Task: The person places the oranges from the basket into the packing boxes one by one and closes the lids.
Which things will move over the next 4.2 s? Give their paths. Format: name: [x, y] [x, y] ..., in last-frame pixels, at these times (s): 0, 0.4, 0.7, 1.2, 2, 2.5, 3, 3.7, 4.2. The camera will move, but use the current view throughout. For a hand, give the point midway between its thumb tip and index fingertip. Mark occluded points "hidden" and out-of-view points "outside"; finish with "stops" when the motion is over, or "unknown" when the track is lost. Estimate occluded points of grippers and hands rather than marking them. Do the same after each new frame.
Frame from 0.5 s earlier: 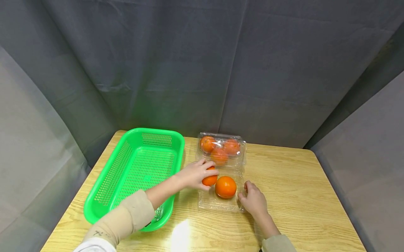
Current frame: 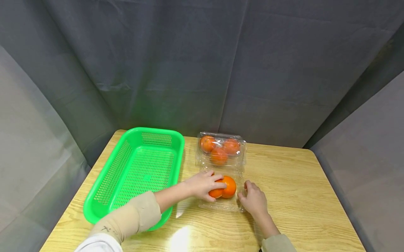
left hand: [226, 192] [227, 196] [227, 197] [226, 198] [226, 196] [226, 196] [224, 178] [212, 138] unknown

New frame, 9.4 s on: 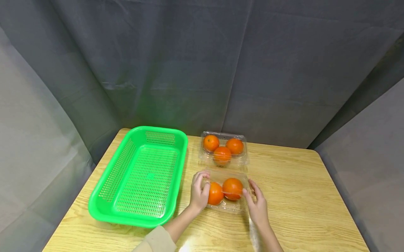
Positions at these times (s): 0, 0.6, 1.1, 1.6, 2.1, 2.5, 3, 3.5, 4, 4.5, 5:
left hand: [215, 180] [215, 190] [216, 193] [208, 188] [205, 188] [206, 199] [207, 201] [207, 202] [206, 197] [213, 194] [215, 189]
right hand: [251, 183] [249, 192] [248, 194] [251, 197] [253, 201] [248, 209] [248, 210] [249, 210] [251, 205] [246, 200] [246, 193]

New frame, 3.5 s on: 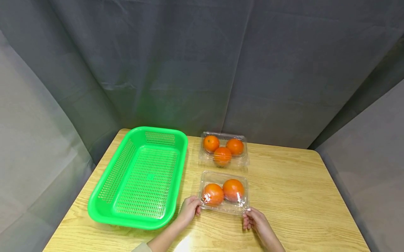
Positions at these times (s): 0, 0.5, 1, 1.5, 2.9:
left hand: [207, 203] [206, 198] [213, 195] [215, 190] unknown
right hand: [249, 211] [251, 206] [246, 201] [246, 194] unknown

